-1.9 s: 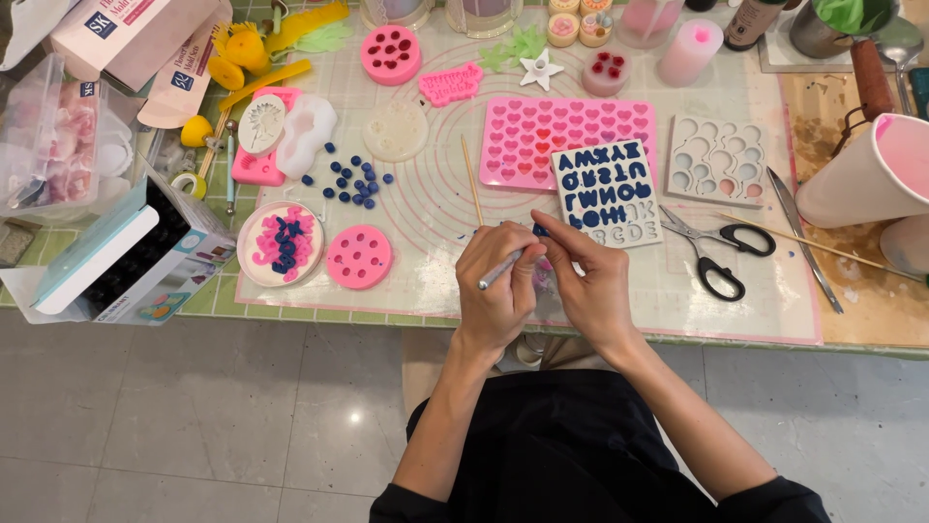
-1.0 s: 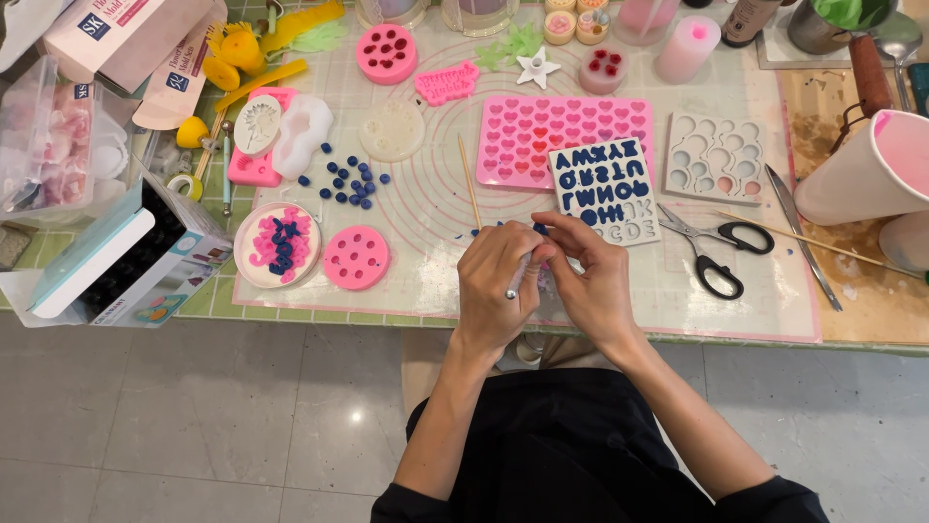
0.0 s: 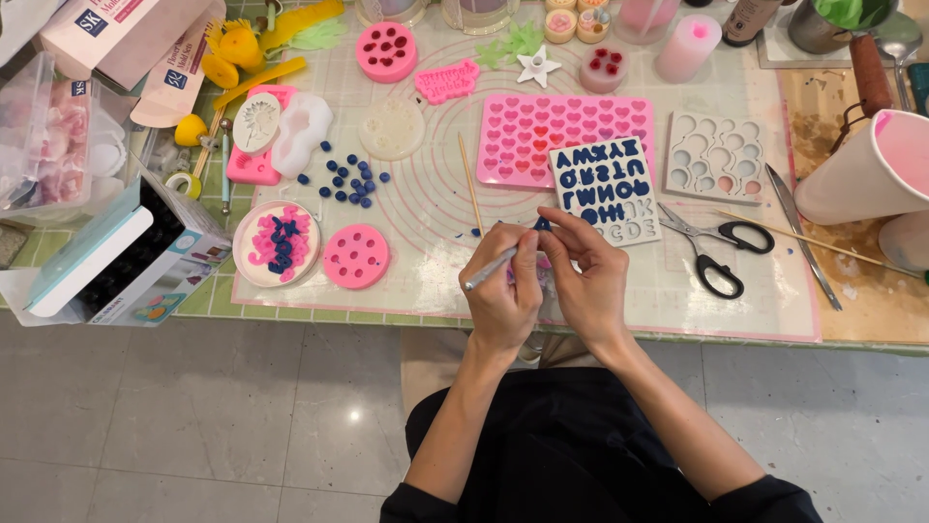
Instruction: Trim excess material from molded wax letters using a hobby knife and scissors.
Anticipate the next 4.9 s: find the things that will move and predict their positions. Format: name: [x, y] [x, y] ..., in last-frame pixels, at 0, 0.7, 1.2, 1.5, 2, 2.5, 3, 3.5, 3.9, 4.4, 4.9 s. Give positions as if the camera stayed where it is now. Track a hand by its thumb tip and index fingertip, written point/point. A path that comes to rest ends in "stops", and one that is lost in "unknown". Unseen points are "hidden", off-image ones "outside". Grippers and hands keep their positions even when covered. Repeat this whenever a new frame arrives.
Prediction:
silver hobby knife: [501, 260] [415, 278] [449, 251] stops
white silicone alphabet mold: [605, 193] [605, 193] [605, 193] [605, 193] [605, 193] [605, 193] [605, 193] [615, 195] [625, 190] [621, 200] [603, 234]
dark blue wax letter: [541, 224] [553, 221] [525, 234] [517, 239] [489, 245] [392, 252] [298, 258] stops
dark blue wax letter: [577, 222] [577, 222] [577, 222] [577, 222] [577, 222] [577, 222] [577, 222] [577, 222] [598, 220] [609, 213] [570, 216]
left hand: [531, 231]/[531, 239] [457, 239]/[465, 234] [446, 255]/[456, 224] [447, 255]/[464, 226] [489, 233]/[494, 232] [347, 228]/[344, 225] [450, 223]/[447, 219] [575, 214]/[570, 206] [584, 213]/[584, 202] [575, 214]/[572, 202] [561, 231]/[564, 227]
right hand: [545, 239]/[544, 209] [553, 233]/[552, 201] [535, 243]/[527, 226] [530, 245]/[527, 239] [515, 255]/[513, 255] [522, 257]/[518, 236] [544, 268]/[536, 247] [589, 241]/[596, 211] [591, 235]/[607, 207] [624, 226]/[621, 211] [580, 241]/[570, 227]

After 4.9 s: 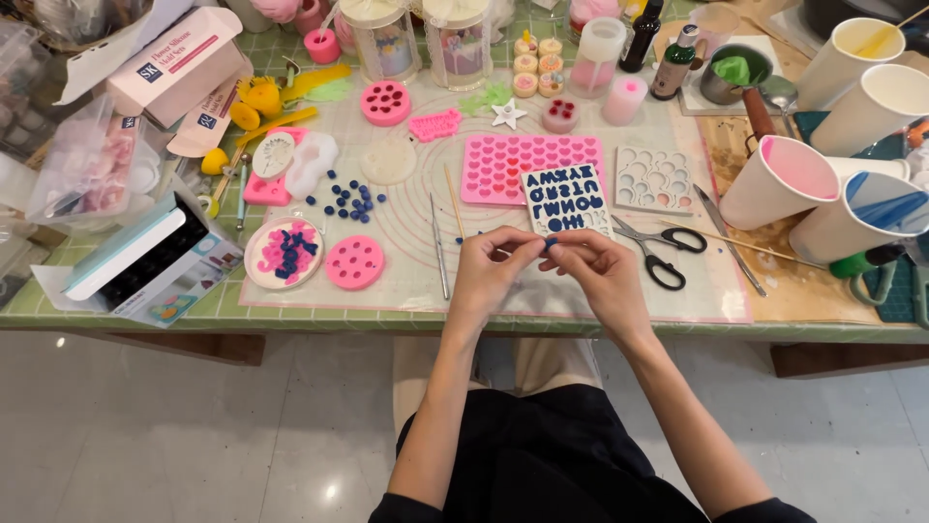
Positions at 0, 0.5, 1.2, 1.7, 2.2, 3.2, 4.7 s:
silver hobby knife: [440, 247] [435, 252] [434, 276] [412, 270] [467, 248] stops
dark blue wax letter: [550, 243] [532, 250] [535, 257] [528, 266] [522, 278] [525, 279] [523, 287]
left hand: [540, 245]/[543, 243] [441, 256]/[428, 261] [428, 294]/[437, 270] [419, 264]/[418, 265] [445, 241]/[463, 246] stops
right hand: [556, 253]/[548, 244] [538, 259]/[530, 254] [543, 267]/[530, 259] [540, 264]/[526, 264] [528, 268]/[515, 270] [534, 269]/[524, 269] [531, 277]/[519, 275]

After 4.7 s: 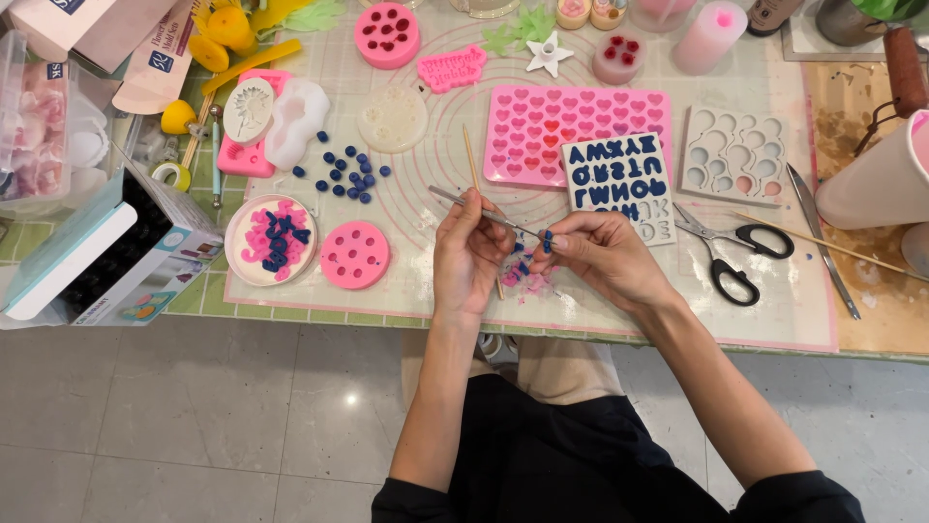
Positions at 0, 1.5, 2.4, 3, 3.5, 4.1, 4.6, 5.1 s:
silver hobby knife: [488, 215] [465, 216] [481, 216] [481, 216] [486, 209] [458, 200] [457, 201] [417, 188]
dark blue wax letter: [546, 241] [552, 219] [549, 224] [550, 226] [552, 229] [542, 230] [539, 233] [546, 229]
left hand: [465, 193]/[484, 209] [442, 205]/[463, 211] [459, 206]/[479, 213] [462, 206]/[480, 213] [464, 192]/[483, 204] [432, 184]/[452, 195] [445, 185]/[463, 197] [422, 180]/[440, 200]
right hand: [562, 242]/[547, 238] [568, 221]/[551, 221] [565, 224]/[556, 228] [564, 228]/[557, 231] [568, 221]/[542, 223] stops

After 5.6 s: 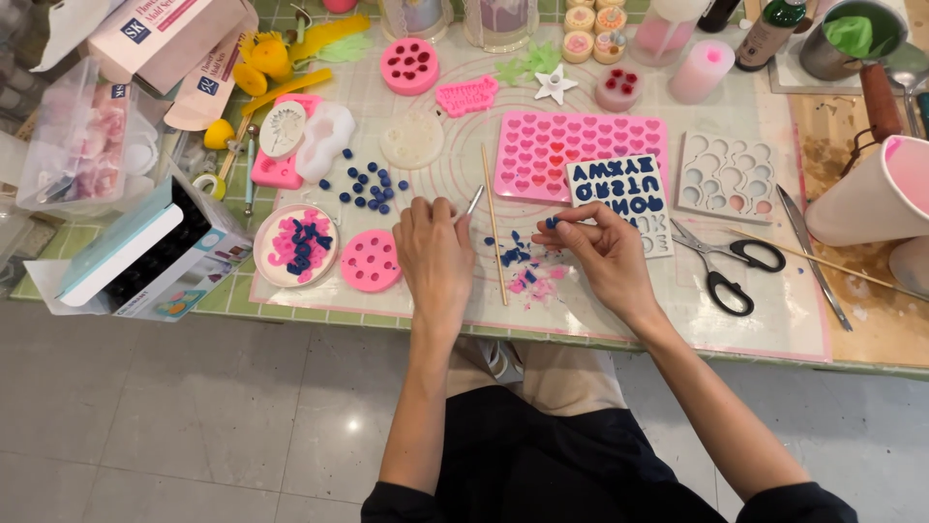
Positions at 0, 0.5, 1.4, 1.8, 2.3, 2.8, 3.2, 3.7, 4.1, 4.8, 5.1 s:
white silicone alphabet mold: [618, 208] [618, 208] [618, 208] [618, 208] [618, 208] [618, 208] [618, 208] [618, 208] [618, 208] [634, 196] [636, 195]
dark blue wax letter: [552, 222] [550, 227] [545, 227] [537, 229] [536, 232] [426, 242] [296, 267] stops
left hand: [472, 222]/[456, 217] [544, 228]/[538, 223] [537, 234]/[535, 234] [528, 228]/[528, 236] [530, 234]/[526, 238] [440, 231]/[444, 227] [286, 259]/[280, 259] [353, 258]/[351, 249] [560, 231]/[552, 225] [606, 235]/[598, 207] [608, 234]/[603, 203]
right hand: [563, 229]/[556, 222] [557, 234]/[557, 227] [555, 239]/[549, 234] [552, 243]/[551, 225] [548, 245]/[546, 233] [542, 256]/[540, 245] [561, 275]/[551, 249] [555, 284]/[545, 264] [602, 260]/[601, 239] [629, 236]/[634, 207] [634, 235]/[639, 205]

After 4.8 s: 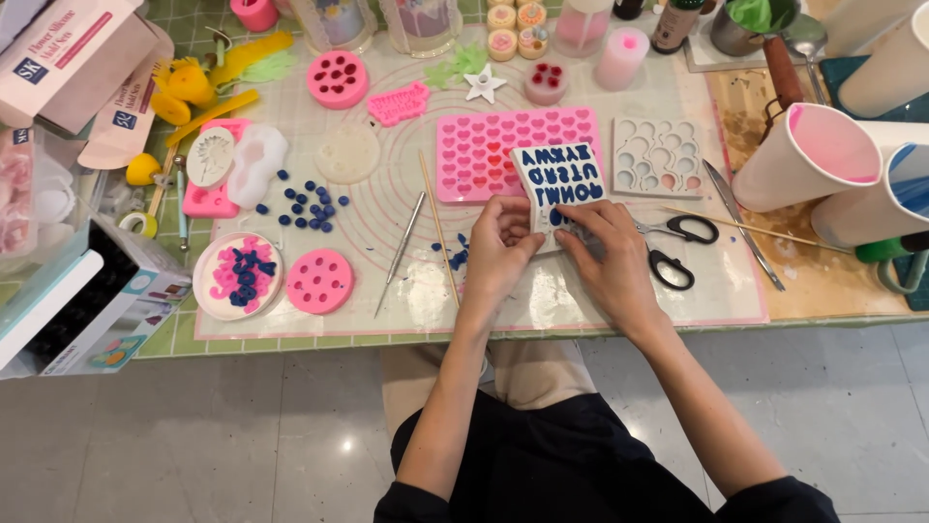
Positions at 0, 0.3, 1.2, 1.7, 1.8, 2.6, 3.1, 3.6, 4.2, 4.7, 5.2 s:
silver hobby knife: [401, 253] [401, 253] [401, 253] [401, 253] [401, 253] [401, 253] [373, 218] [476, 224] [499, 233] [421, 225] [439, 229]
dark blue wax letter: [556, 216] [561, 215] [563, 213] [546, 220] [538, 223] [511, 232] [501, 240] [505, 253] [496, 244] [489, 258] [485, 261]
left hand: [544, 237]/[533, 210] [545, 235]/[536, 205] [536, 235]/[516, 192] [533, 231]/[525, 223] [525, 233]/[519, 228] [443, 260]/[439, 248] [378, 247]/[373, 249] [462, 243]/[465, 226] [490, 273]/[487, 249] [426, 232]/[430, 223] [436, 226]/[448, 231]
right hand: [561, 237]/[562, 208] [565, 235]/[565, 206] [573, 217]/[568, 205] [557, 221]/[542, 228] [548, 225]/[535, 231] [510, 243]/[499, 231] [502, 250]/[495, 241] [508, 254]/[496, 252] [503, 246]/[493, 240] [497, 256]/[483, 249] [490, 261]/[480, 257]

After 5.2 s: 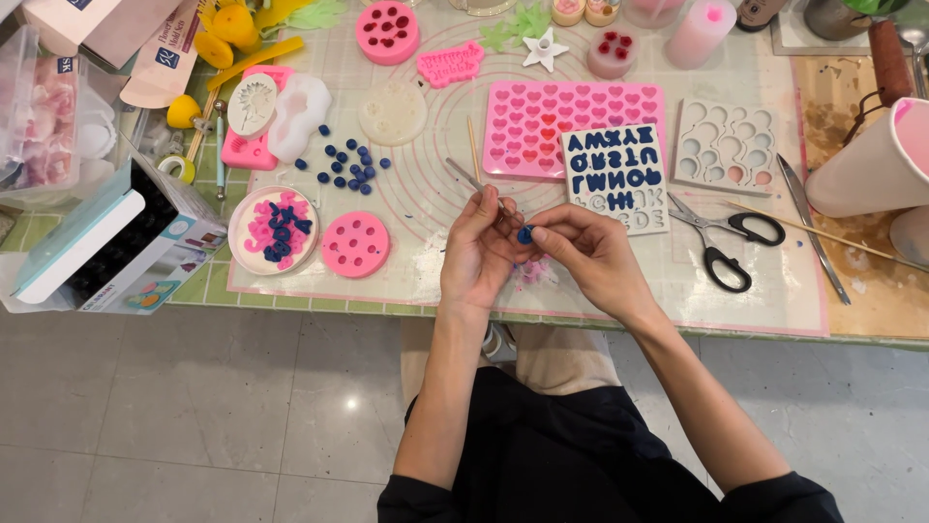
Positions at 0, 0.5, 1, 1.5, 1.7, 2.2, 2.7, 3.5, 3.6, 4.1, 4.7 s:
silver hobby knife: [485, 196] [486, 196] [486, 196] [485, 195] [485, 194] [465, 195] [464, 191] [479, 194] stops
left hand: [484, 192]/[495, 198] [481, 192]/[492, 199] [483, 194]/[490, 198] [482, 195]/[489, 199] [484, 196]/[492, 202] [463, 196]/[471, 197] [473, 199]/[473, 191] [483, 202]/[486, 192] [484, 202]/[487, 193] [488, 205]/[493, 197] [482, 207]/[484, 192]

